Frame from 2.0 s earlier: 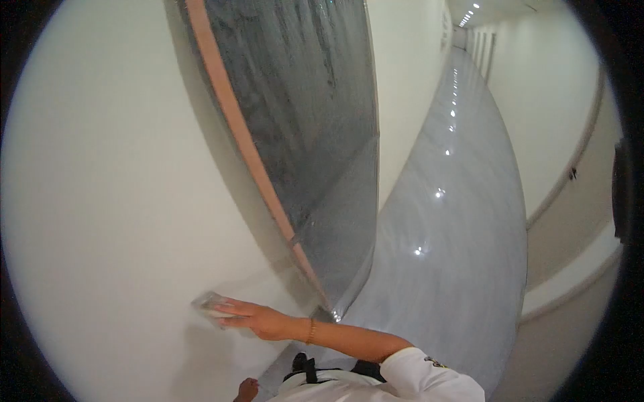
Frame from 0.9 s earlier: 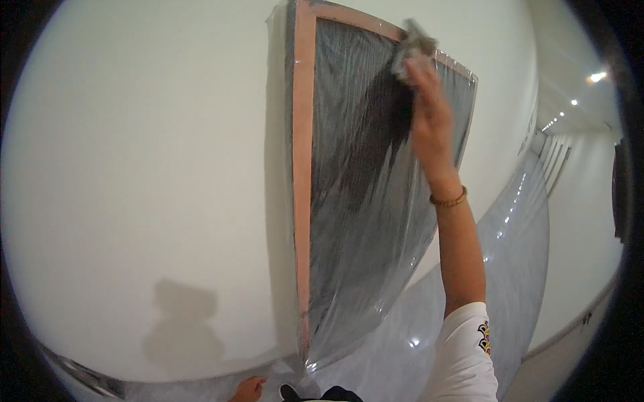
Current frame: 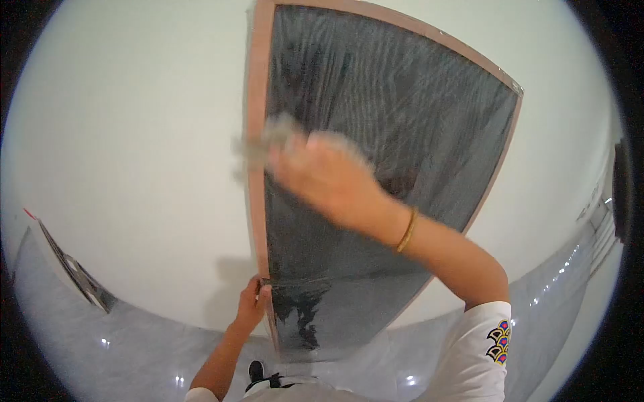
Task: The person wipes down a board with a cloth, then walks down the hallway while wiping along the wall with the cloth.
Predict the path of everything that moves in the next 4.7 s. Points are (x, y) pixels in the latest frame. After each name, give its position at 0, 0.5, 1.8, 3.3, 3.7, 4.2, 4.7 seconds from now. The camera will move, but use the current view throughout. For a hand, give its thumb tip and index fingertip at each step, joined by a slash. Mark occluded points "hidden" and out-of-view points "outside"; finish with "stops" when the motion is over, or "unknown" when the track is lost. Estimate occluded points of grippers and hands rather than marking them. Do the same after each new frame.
grey cleaning cloth: (280, 139) (506, 68) (449, 250) (372, 279) (380, 276) (355, 326) (389, 297)
left hand: (266, 285)/(263, 276) (265, 279)/(266, 280) (258, 271)/(257, 280) (272, 271)/(272, 272) (274, 267)/(273, 267) (262, 267)/(259, 272) (282, 332)/(303, 331)
right hand: (312, 184)/(283, 169) (503, 101)/(494, 76) (447, 272)/(447, 255) (346, 285)/(360, 275) (369, 289)/(369, 280) (350, 321)/(362, 319) (372, 305)/(379, 298)

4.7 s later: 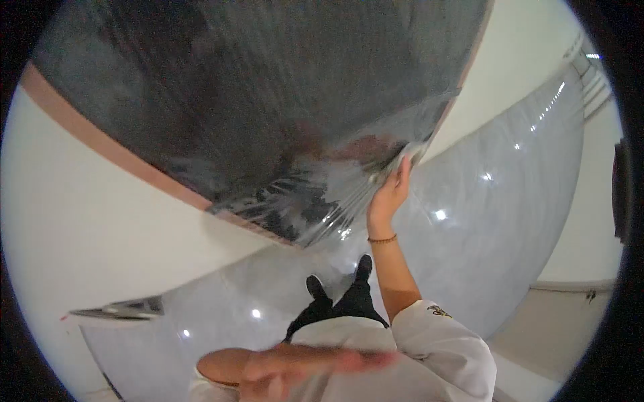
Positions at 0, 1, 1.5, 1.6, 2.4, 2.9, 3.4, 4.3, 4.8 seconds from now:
grey cleaning cloth: (402, 161) (302, 196) (271, 224) (264, 209) (457, 119) (394, 194) (459, 185) hidden hidden
left hand: (281, 348)/(313, 322) outside (251, 379)/(260, 376) (275, 332)/(273, 326) (291, 328)/(291, 327) (320, 321)/(324, 319) (316, 304)/(318, 307) (379, 278)/(379, 278) unknown
right hand: (386, 179)/(390, 166) (314, 206)/(307, 190) (276, 243)/(263, 237) (270, 237)/(255, 230) (451, 152)/(446, 128) (398, 212)/(391, 200) (470, 180)/(464, 175) unknown

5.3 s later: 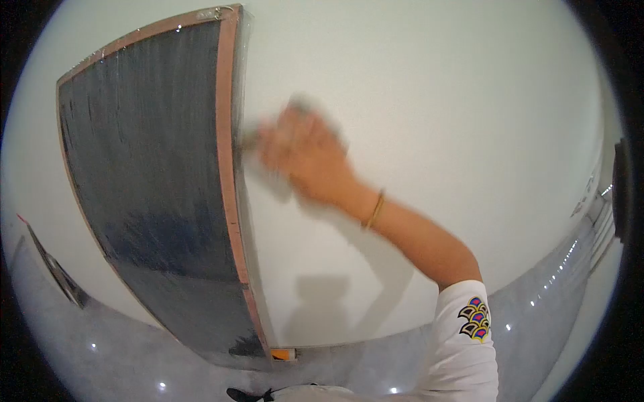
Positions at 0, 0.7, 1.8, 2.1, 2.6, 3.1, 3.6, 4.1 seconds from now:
grey cleaning cloth: hidden outside (305, 255) (410, 205) (445, 70) (466, 178) (423, 206) (525, 64)

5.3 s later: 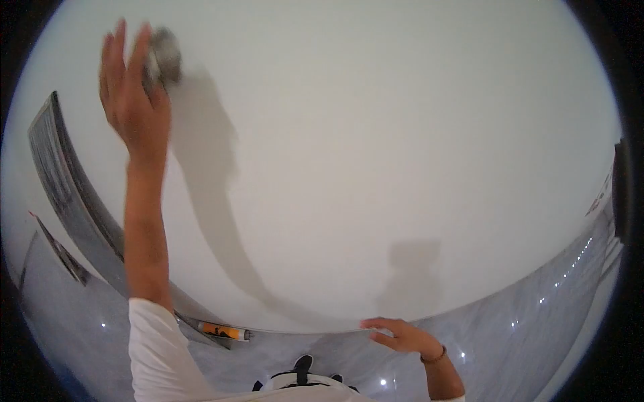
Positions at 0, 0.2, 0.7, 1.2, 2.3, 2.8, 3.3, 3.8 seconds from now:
grey cleaning cloth: (161, 58) (165, 5) (350, 233) outside hidden (490, 39) (424, 269) (484, 138)
left hand: (143, 64)/(151, 24) (167, 6)/outside (371, 244)/(387, 232) outside unknown
right hand: (372, 333)/(363, 322) (380, 344)/(378, 338) (367, 387)/(364, 387) outside unknown

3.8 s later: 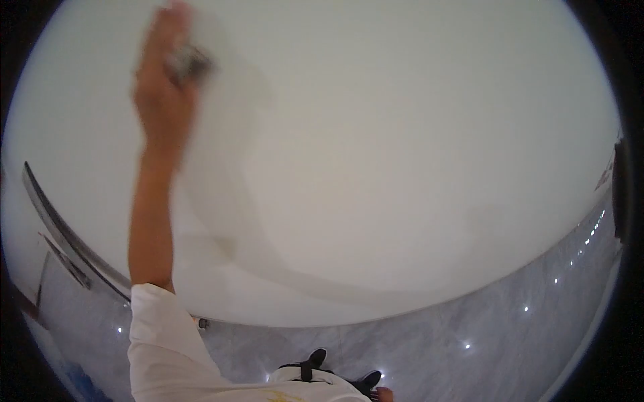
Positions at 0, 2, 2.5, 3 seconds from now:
grey cleaning cloth: (188, 65) hidden (396, 215) outside

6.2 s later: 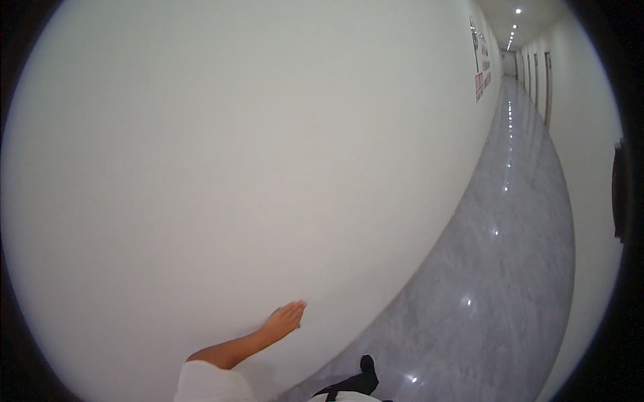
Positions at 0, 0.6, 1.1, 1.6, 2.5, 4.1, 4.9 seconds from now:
grey cleaning cloth: hidden (287, 311) (277, 324) (186, 122) (231, 65) (326, 103) (318, 75)
left hand: (297, 319)/(302, 303) (284, 299)/(287, 290) (274, 322)/(270, 314) (183, 143)/(176, 104) (219, 61)/(224, 33) (325, 101)/(334, 83) (308, 70)/(317, 51)
right hand: (411, 401)/outside (427, 345)/(426, 348) (403, 350)/(401, 353) (420, 335)/(422, 329) (433, 323)/(436, 327) (451, 329)/(452, 333) (453, 327)/(455, 332)

